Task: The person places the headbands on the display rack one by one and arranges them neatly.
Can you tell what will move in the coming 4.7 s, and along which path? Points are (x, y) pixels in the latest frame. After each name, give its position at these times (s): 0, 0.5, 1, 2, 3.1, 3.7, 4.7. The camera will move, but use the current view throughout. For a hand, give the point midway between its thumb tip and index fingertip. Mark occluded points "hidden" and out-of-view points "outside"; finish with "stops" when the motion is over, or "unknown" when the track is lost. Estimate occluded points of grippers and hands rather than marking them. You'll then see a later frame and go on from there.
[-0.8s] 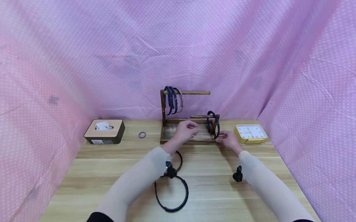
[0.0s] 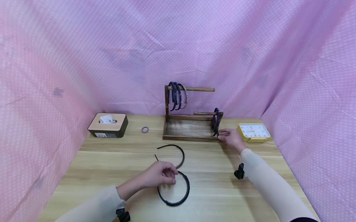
thick black toothed headband: (175, 189) (175, 189) (174, 188) (174, 189) (167, 166) (171, 144) (190, 119)
left hand: (175, 181) (175, 204) (175, 210) (174, 211) (159, 169) (167, 148) (190, 122)

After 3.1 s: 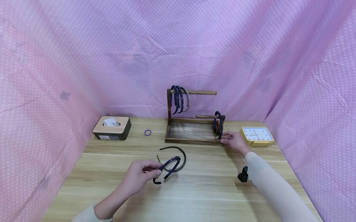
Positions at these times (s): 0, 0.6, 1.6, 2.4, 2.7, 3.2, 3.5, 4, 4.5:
thick black toothed headband: (169, 168) (173, 146) (192, 122) (208, 122) (213, 124) stops
left hand: (160, 171) (168, 150) (192, 125) (209, 120) (214, 121) (216, 122) (214, 122) (194, 133) (178, 158)

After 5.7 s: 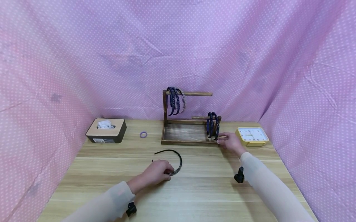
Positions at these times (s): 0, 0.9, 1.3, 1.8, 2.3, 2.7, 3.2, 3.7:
thin dark comb headband: (169, 162) (167, 157) (172, 144) (182, 127) (192, 121) (199, 122) (203, 124) (203, 125)
left hand: (171, 178) (167, 168) (169, 154) (179, 135) (191, 124) (200, 122) (204, 124) (205, 124)

